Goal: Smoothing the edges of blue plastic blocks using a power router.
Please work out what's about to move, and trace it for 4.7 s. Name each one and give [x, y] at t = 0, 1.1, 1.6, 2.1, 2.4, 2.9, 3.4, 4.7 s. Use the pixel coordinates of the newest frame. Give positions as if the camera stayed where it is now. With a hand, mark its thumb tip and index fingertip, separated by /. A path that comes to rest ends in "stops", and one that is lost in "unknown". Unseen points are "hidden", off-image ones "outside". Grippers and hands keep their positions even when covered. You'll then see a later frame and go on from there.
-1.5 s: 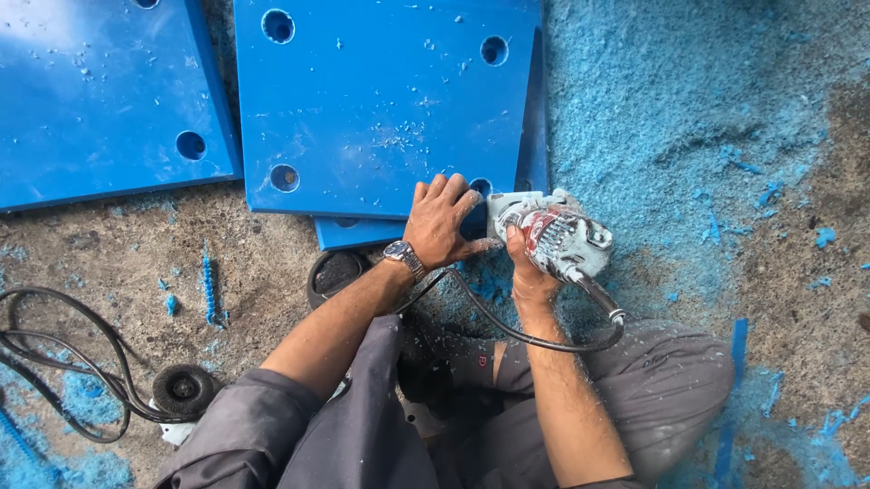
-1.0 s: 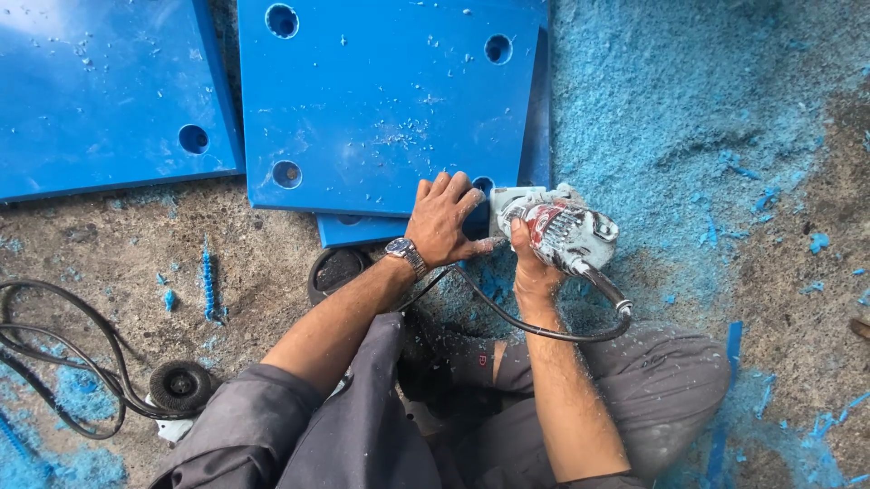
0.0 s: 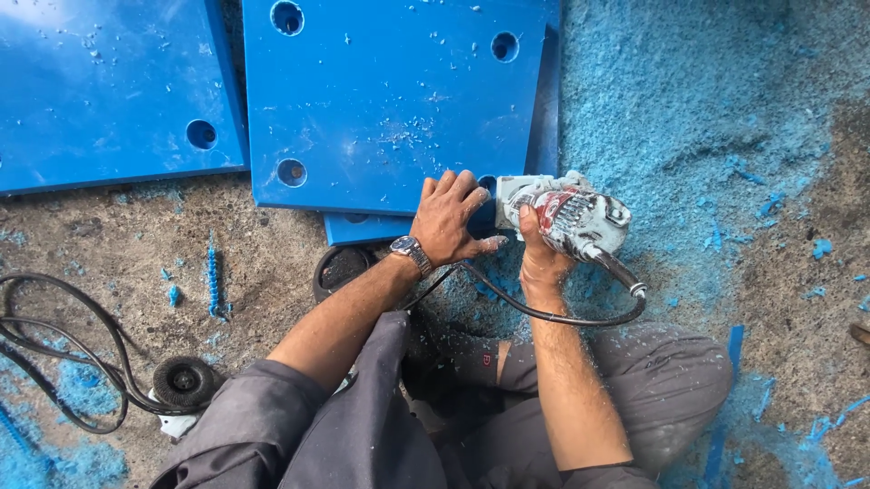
corded power router: [568, 217] [570, 198] [572, 185] [574, 176] [573, 171] [574, 160] [577, 151] [582, 126]
right hand: [524, 213]/[573, 187] [528, 196]/[575, 172] [529, 186]/[573, 162] [529, 176]/[570, 155] [529, 170]/[576, 145] [530, 161]/[579, 136] [530, 151]/[582, 125] [535, 125]/[591, 97]

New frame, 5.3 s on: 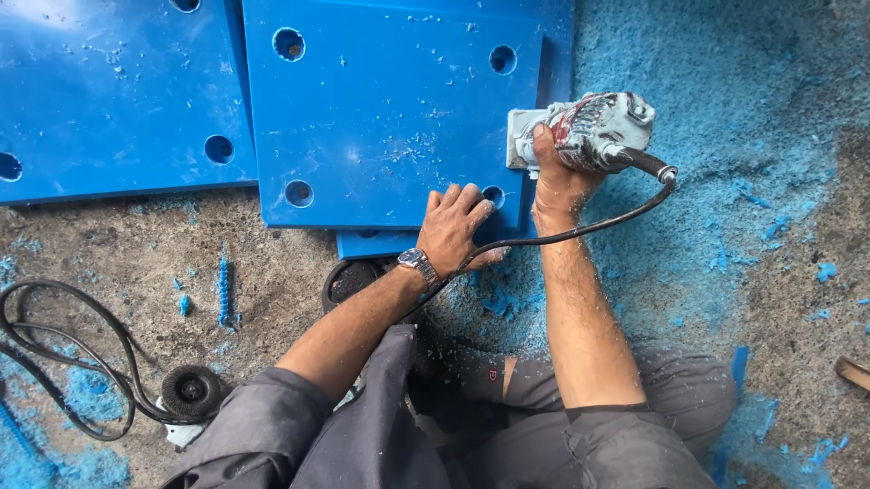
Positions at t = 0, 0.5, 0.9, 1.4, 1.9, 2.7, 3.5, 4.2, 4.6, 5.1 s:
corded power router: [585, 134] [585, 123] [587, 114] [577, 197] [572, 222] [576, 202] [582, 188] [585, 176] [588, 169] [591, 158]
blue plastic block with four holes: [396, 120] [392, 120] [394, 121] [394, 156] [399, 173] stops
left hand: [505, 262]/[486, 210] [502, 260]/[486, 209] [501, 260]/[487, 209] [484, 257]/[486, 237] [473, 213]/[475, 128] [475, 202]/[493, 85] stops
right hand: [538, 135]/[592, 107] [536, 123]/[591, 99] [540, 118]/[598, 91] [534, 194]/[587, 168] [526, 218]/[576, 187] [533, 197]/[590, 171] [539, 185]/[588, 161] [541, 173]/[588, 153] [544, 166]/[597, 142] [545, 155]/[598, 131]

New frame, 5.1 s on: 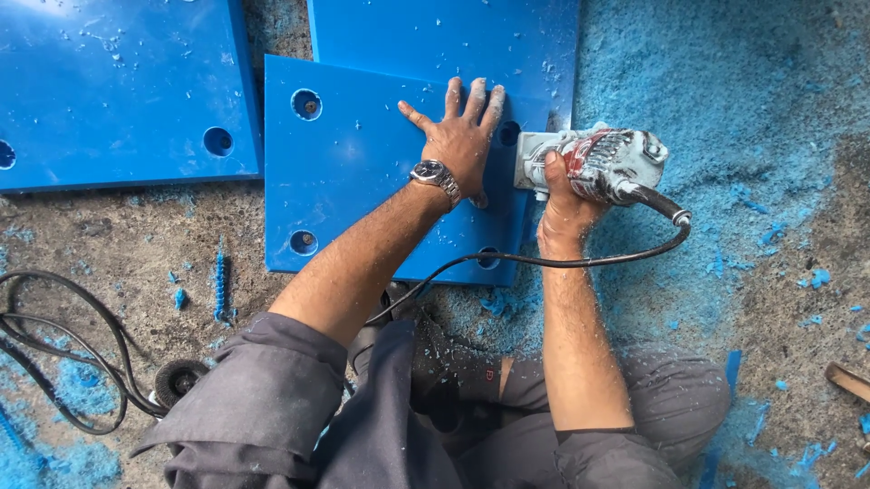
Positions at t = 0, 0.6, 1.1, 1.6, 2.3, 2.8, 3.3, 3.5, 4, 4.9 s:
corded power router: [594, 164] [599, 150] [604, 139] [605, 128] [577, 124] [581, 114] [589, 109] [595, 108] [598, 98] [600, 100]
blue plastic block with four holes: [402, 174] [403, 172] [404, 173] [403, 175] [379, 188] [382, 190] [385, 191] [390, 189] stops
left hand: [481, 204]/[500, 90] [483, 204]/[501, 88] [484, 204]/[502, 88] [483, 204]/[499, 89] [466, 209]/[484, 98] stops
right hand: [549, 160]/[602, 138] [553, 146]/[606, 123] [557, 135]/[614, 113] [557, 126]/[616, 101] [535, 122]/[575, 104] [537, 113]/[575, 95] [541, 110]/[594, 89] [547, 107]/[602, 84] [548, 100]/[598, 76] [550, 98]/[595, 79]

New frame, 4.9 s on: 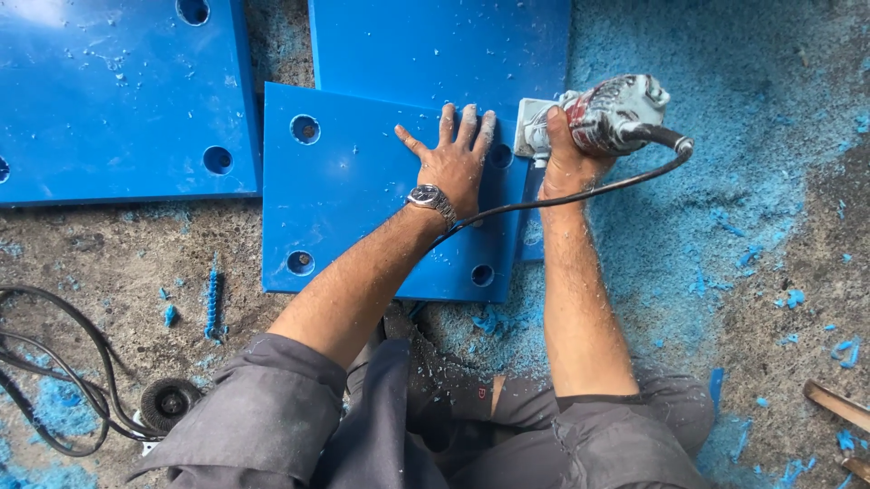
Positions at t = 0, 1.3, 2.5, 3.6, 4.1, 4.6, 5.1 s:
corded power router: [598, 120] [638, 232] [567, 319] [543, 310] [549, 308] stops
blue plastic block with four holes: [396, 198] [395, 203] [433, 152] [432, 162] [433, 164] [422, 171] [418, 171]
left hand: [477, 223]/[489, 114] [530, 245]/[509, 164] [465, 279]/[483, 251] [482, 321]/[491, 263] [489, 317]/[499, 262] stops
right hand: [550, 117]/[592, 100] [599, 224]/[656, 203] [529, 318]/[569, 295] [502, 308]/[526, 291] [504, 308]/[544, 280] [513, 309]/[553, 281] [513, 307]/[551, 280]

